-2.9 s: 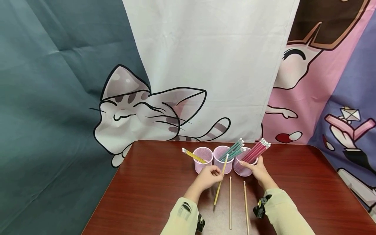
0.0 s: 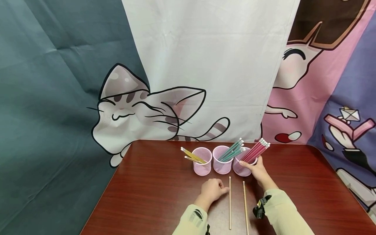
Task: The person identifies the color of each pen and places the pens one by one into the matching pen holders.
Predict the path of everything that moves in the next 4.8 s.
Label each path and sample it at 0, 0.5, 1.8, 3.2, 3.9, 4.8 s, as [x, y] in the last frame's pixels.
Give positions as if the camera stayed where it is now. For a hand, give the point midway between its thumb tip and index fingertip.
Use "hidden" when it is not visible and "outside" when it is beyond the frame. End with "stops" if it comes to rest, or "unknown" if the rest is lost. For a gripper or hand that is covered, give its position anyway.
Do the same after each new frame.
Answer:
yellow pencil: [230, 203] [227, 202] [213, 160] [197, 157] hidden [203, 160]
left hand: [225, 191] [227, 197] [214, 159] [200, 158] [209, 156] [245, 198]

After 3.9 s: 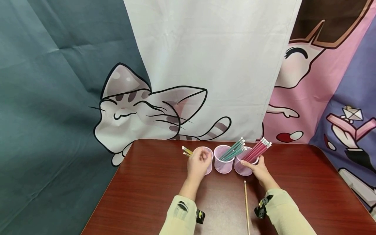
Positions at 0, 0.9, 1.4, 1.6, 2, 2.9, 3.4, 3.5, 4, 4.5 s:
yellow pencil: [247, 208] [247, 208] [245, 207] [239, 205] [236, 200] [225, 175] [213, 152] [209, 149] [199, 144] [198, 154]
left hand: [210, 155] [246, 197] [245, 202] [241, 201] [238, 195] [227, 173] [212, 149] [209, 146] [198, 144] [199, 152]

